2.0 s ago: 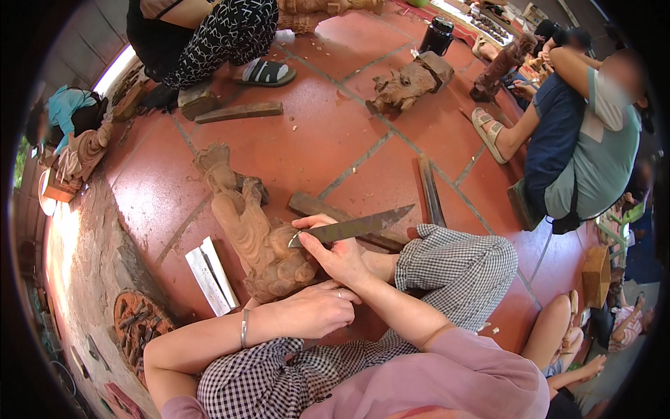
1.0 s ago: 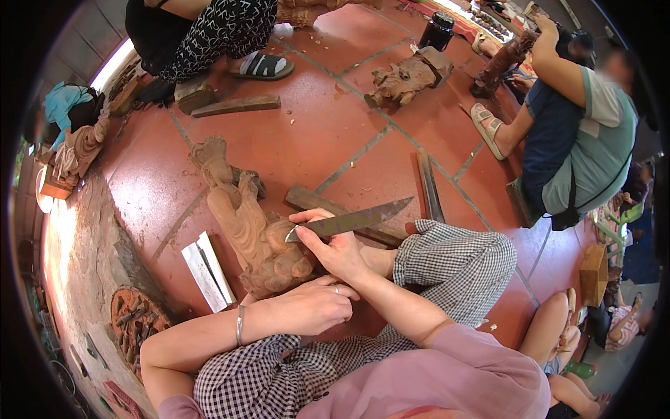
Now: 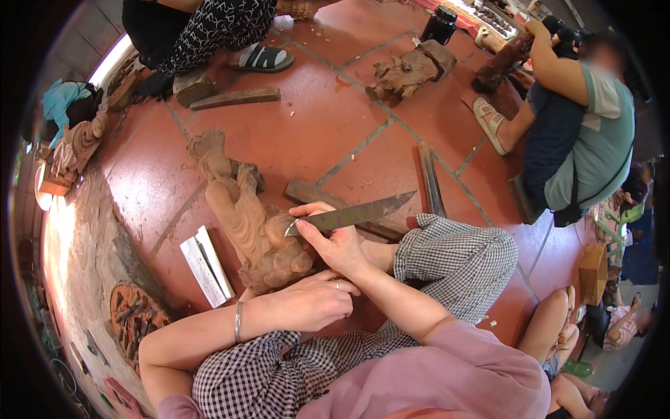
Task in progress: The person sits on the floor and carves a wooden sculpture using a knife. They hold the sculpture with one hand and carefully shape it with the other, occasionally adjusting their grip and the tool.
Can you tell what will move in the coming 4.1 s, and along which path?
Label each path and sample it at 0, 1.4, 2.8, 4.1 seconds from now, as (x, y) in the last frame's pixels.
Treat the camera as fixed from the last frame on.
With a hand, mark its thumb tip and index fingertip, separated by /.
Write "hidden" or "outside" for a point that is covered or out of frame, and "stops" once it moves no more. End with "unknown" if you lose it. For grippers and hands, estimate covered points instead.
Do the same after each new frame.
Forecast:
right hand: (299, 227)/(295, 221) (299, 226)/(296, 223) (300, 224)/(300, 229) (307, 217)/(301, 211)

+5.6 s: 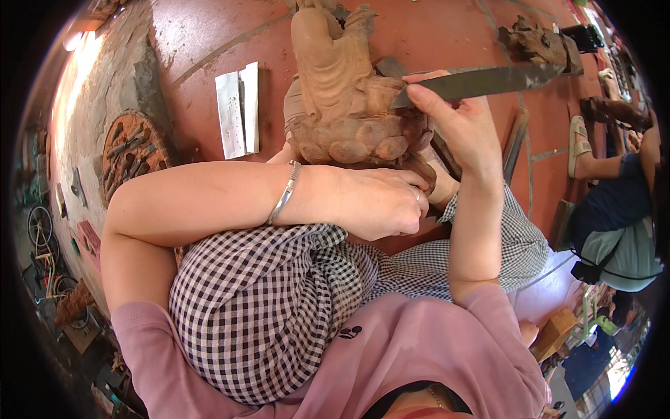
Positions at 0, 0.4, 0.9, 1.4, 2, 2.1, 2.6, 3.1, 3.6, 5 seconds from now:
long flat carving knife: (479, 83) (476, 59) (471, 62) (450, 51) (454, 47) (457, 48) (470, 55) (474, 64) (478, 89) (461, 87)
left hand: (394, 234)/(395, 226) (394, 232)/(395, 225) (394, 230)/(395, 224) (394, 228)/(397, 225) (395, 228)/(398, 223) (396, 228)/(398, 223) (396, 227)/(398, 222) (396, 229)/(397, 222) (391, 232)/(393, 225) (398, 80)/(398, 76)
right hand: (411, 90)/(407, 80) (409, 87)/(408, 82) (395, 88)/(401, 84) (387, 82)/(396, 82) (394, 80)/(395, 76) (397, 79)/(398, 77) (398, 87)/(393, 76) (400, 92)/(396, 79) (409, 90)/(411, 97) (387, 93)/(403, 83)

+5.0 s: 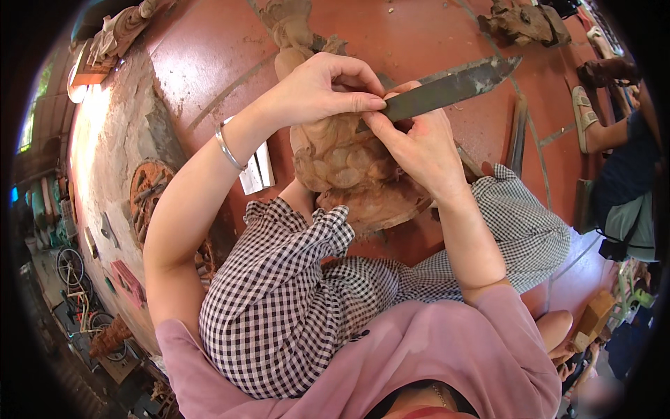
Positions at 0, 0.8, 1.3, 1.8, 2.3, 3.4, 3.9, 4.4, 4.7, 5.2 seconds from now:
long flat carving knife: (440, 92) (455, 85) (452, 87) (460, 95) (463, 104) (455, 76) (454, 100) (453, 104) (453, 95) (448, 104)
wooden Buddha statue with lotus base: (330, 128) (334, 125) (335, 124) (333, 128) (330, 129) (332, 124) (339, 121) (339, 119) (338, 119) (345, 121)
left hand: (377, 102)/(378, 97) (394, 103)/(380, 104) (400, 103)/(382, 99) (398, 110)/(378, 105) (389, 113)/(367, 103) (379, 92)/(379, 99) (380, 113)/(380, 103) (384, 113)/(381, 109) stops
right hand: (371, 115)/(386, 102) (389, 115)/(389, 107) (394, 112)/(392, 103) (394, 116)/(396, 110) (384, 121)/(388, 106) (386, 114)/(389, 103) (393, 114)/(391, 107) (391, 113)/(388, 107) (394, 112)/(389, 111) (386, 115)/(384, 111)

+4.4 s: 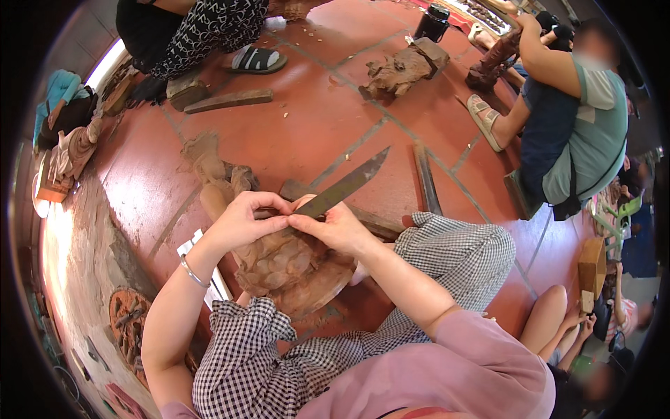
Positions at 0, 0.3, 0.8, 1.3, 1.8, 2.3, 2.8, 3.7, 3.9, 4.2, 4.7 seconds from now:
long flat carving knife: (340, 190) (338, 182) (337, 191) (335, 192) (338, 188) (337, 194) (336, 195) (337, 195) (339, 197) (341, 193) (362, 192)
right hand: (293, 219)/(292, 213) (295, 217)/(294, 216) (289, 222)/(289, 218) (290, 223)/(292, 220) (293, 223)/(292, 217) (290, 226)/(289, 218) (287, 225)/(289, 218) (291, 225)/(288, 217) (291, 226)/(288, 217) (292, 224)/(289, 215) (324, 197)/(318, 201)

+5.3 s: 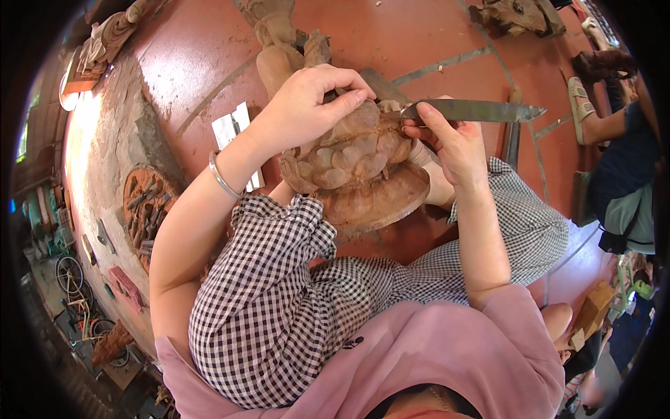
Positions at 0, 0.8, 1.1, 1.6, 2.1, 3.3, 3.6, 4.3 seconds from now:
long flat carving knife: (471, 110) (444, 90) (450, 83) (482, 102) (483, 116) (525, 11) (460, 28) (426, 86)
wooden Buddha statue with lotus base: (327, 128) (328, 125) (325, 123) (322, 123) (327, 118) (314, 115) (323, 104) (331, 114)
left hand: (363, 104)/(368, 91) (342, 71)/(356, 64) (321, 58)/(333, 46) (256, 52)/(267, 56) (296, 108)/(270, 81) (324, 219)/(290, 163) (333, 227)/(291, 161) (338, 231)/(297, 164)
right hand: (422, 107)/(418, 103) (373, 110)/(371, 99) (389, 102)/(382, 98) (434, 99)/(436, 92) (443, 112)/(444, 107) (499, 77)/(495, 64) (449, 106)/(438, 85) (401, 160)/(417, 153)

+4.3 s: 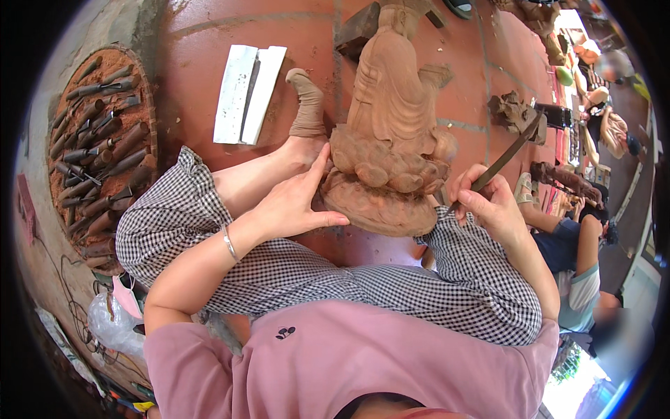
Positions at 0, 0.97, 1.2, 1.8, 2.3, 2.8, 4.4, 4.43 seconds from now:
long flat carving knife: (500, 162) (498, 180) (494, 156) (488, 152) (485, 146) (489, 153) (414, 79) (379, 57)
left hand: (343, 225)/(321, 142) (377, 159)/(384, 134) (417, 199)/(433, 171) (414, 210)/(434, 178) (416, 213)/(430, 187) (411, 213)/(431, 190) (375, 146)/(368, 136) (360, 131)/(353, 121)
right hand: (459, 195)/(463, 193) (454, 198)/(458, 188) (440, 152)/(447, 141) (435, 146)/(439, 139) (431, 141)/(436, 134) (430, 144)/(437, 135) (425, 171)/(428, 149) (429, 166)/(430, 143)

